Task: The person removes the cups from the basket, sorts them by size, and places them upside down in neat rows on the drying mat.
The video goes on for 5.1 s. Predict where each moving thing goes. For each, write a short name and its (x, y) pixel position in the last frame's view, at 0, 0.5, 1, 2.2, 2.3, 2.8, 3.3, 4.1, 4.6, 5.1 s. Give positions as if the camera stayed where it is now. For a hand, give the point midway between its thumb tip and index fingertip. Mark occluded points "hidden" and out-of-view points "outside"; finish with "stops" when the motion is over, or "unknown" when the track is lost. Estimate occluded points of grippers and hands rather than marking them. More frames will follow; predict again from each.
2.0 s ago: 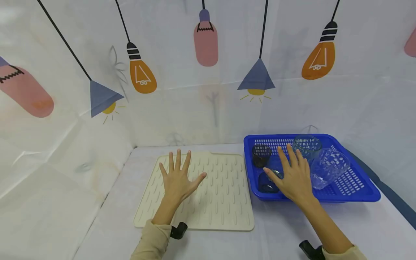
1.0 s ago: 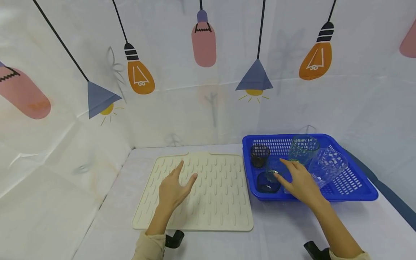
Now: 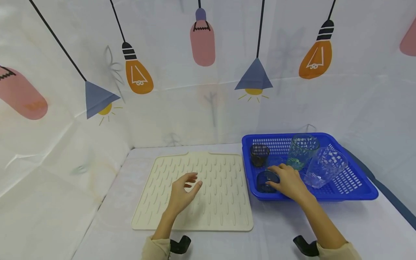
small smoky gray glass: (267, 181) (266, 181) (267, 181) (252, 165) (248, 165) (236, 168) (234, 170) stops
left hand: (200, 180) (208, 179) (215, 178) (224, 176) (227, 176) (230, 173) (233, 168) (234, 171) (224, 169) (223, 168)
right hand: (270, 179) (266, 182) (269, 184) (252, 163) (249, 163) (237, 166) (234, 169) (233, 173) (249, 171) (243, 171)

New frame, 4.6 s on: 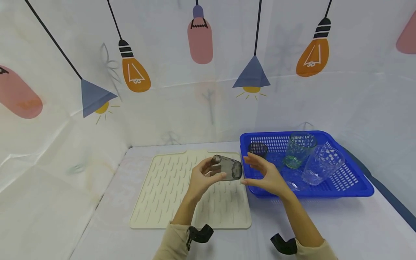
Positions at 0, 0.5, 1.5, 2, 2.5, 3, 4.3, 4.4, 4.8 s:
small smoky gray glass: (227, 168) (229, 167) (227, 166) (226, 156) (223, 145) (221, 140) (211, 142) (208, 143) (193, 146)
left hand: (222, 167) (221, 167) (206, 176) (170, 199) (143, 211) (141, 219) stops
right hand: (247, 169) (241, 170) (233, 163) (230, 154) (226, 141) (223, 136) (211, 138) (207, 139) (190, 142)

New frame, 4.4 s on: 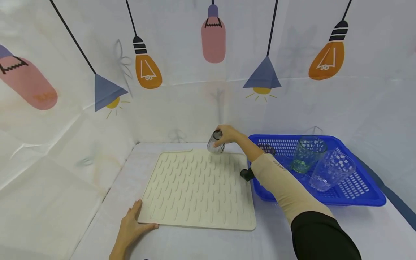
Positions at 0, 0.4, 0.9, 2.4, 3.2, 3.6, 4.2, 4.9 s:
small smoky gray glass: (216, 142) (201, 145) (187, 150) (174, 159) stops
right hand: (215, 138) (198, 141) (183, 146) (171, 155) (193, 151) (213, 145) (253, 145) (275, 150)

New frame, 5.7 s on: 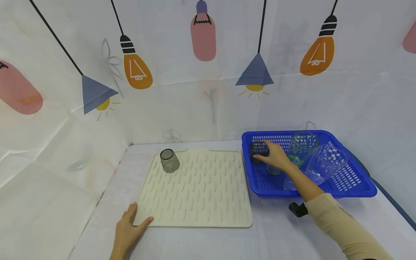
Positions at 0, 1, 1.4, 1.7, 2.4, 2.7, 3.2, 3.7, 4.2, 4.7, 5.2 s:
small amber glass: (259, 152) (259, 152) (262, 151) (261, 153) (253, 164) (246, 166) (238, 171) (230, 174) (227, 175) stops
left hand: (141, 215) (141, 215) (140, 215) (140, 212) (169, 192) (183, 186) (201, 180) (216, 176) (220, 175) (225, 176) (227, 173)
right hand: (263, 149) (260, 148) (264, 147) (263, 148) (254, 160) (247, 163) (239, 168) (230, 172) (227, 173) stops

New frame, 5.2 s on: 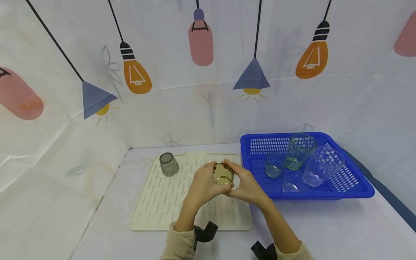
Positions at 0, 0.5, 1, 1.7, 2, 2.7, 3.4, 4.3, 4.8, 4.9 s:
small amber glass: (223, 175) (222, 173) (224, 173) (228, 172) (229, 171) (227, 173) (214, 168) (195, 162) (191, 164) (190, 163)
left hand: (226, 175) (216, 169) (214, 171) (205, 180) (187, 193) (148, 215) (140, 224) stops
right hand: (224, 176) (231, 177) (230, 177) (234, 175) (235, 174) (233, 174) (219, 167) (196, 160) (192, 160) (191, 160)

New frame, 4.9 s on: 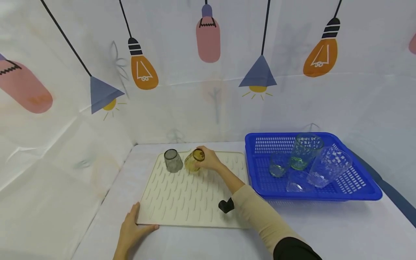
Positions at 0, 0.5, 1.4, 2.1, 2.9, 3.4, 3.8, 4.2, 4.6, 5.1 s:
small clear glass: (298, 181) (298, 181) (298, 181) (298, 181) (298, 181) (298, 181) (295, 180) (293, 178) (291, 172) (278, 170)
right hand: (195, 157) (189, 159) (195, 160) (234, 167) (293, 174) (298, 181) (297, 181) (298, 176) (299, 166) (280, 166)

